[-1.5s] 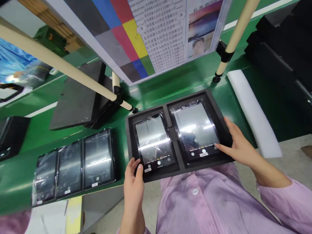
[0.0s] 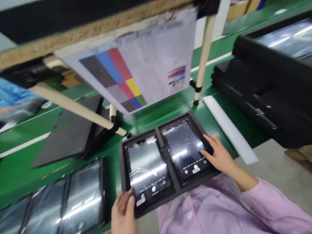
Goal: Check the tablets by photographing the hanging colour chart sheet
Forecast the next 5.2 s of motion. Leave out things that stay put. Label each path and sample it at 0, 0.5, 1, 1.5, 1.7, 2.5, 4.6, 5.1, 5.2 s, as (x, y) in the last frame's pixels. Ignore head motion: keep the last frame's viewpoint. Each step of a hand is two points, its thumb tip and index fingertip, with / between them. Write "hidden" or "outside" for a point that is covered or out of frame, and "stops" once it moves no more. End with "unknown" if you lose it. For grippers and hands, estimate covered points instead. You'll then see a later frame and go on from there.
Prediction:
black foam two-slot tray: (167, 159) (172, 201) stops
black tablet in film: (148, 170) (140, 170) (118, 171) (153, 137) (155, 136) (149, 141) (129, 197) stops
black tablet in film: (186, 148) (186, 148) (186, 148) (186, 148) (186, 148) (186, 148) (186, 148) (180, 146) (177, 145)
right hand: (203, 149)/(203, 135) (184, 163)/(178, 144) (201, 168)/(169, 140) (198, 139)/(175, 146) (198, 140)/(176, 148) (200, 143)/(171, 148) unknown

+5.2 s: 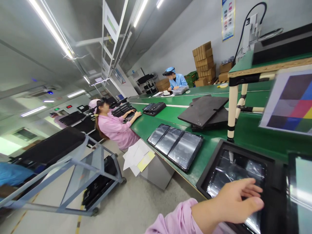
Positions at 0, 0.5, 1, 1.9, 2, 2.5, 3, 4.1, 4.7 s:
black tablet in film: outside outside outside (294, 198) outside outside outside stops
left hand: (273, 208)/(259, 179) (303, 221)/(247, 157) (299, 216)/(250, 160) (252, 169)/(247, 154) (252, 171)/(248, 157) (290, 193)/(277, 173) (289, 200)/(277, 183) (230, 179)/(233, 174) (225, 174)/(224, 168)

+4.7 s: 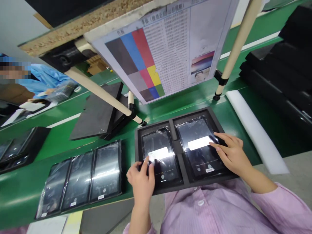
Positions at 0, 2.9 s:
black foam two-slot tray: (179, 153) outside
black tablet in film: (160, 156) outside
black tablet in film: (200, 146) outside
left hand: (148, 165)/(147, 158) outside/(304, 65)

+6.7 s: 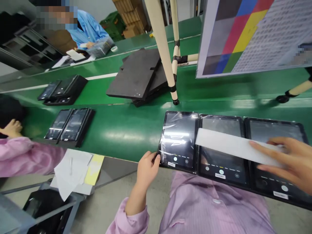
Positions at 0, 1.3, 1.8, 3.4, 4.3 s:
black tablet in film: (178, 140) (187, 138) stops
white foam strip: (241, 147) (236, 137) (241, 134) outside outside
left hand: (158, 155)/(160, 158) (178, 172)/(180, 162) (181, 173)/(169, 150) (235, 176)/(240, 167) (301, 193)/outside
right hand: (256, 159)/(243, 145) (251, 150)/(238, 134) (255, 150)/(242, 133) outside outside

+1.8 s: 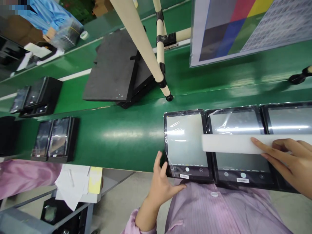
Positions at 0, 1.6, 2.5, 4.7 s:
white foam strip: (258, 144) outside outside outside
left hand: (185, 182)/(167, 162) (246, 182)/(250, 171) outside (226, 185)/(226, 171)
right hand: (272, 155)/(256, 137) outside outside outside

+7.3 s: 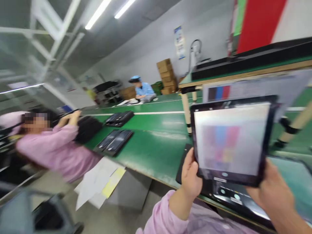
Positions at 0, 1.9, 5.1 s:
black tablet in film: (232, 140) (237, 164) (195, 161)
black tablet in film: (241, 198) hidden (255, 149)
left hand: (199, 164)/(196, 148) (198, 161)/(195, 150) (238, 182)/(204, 146)

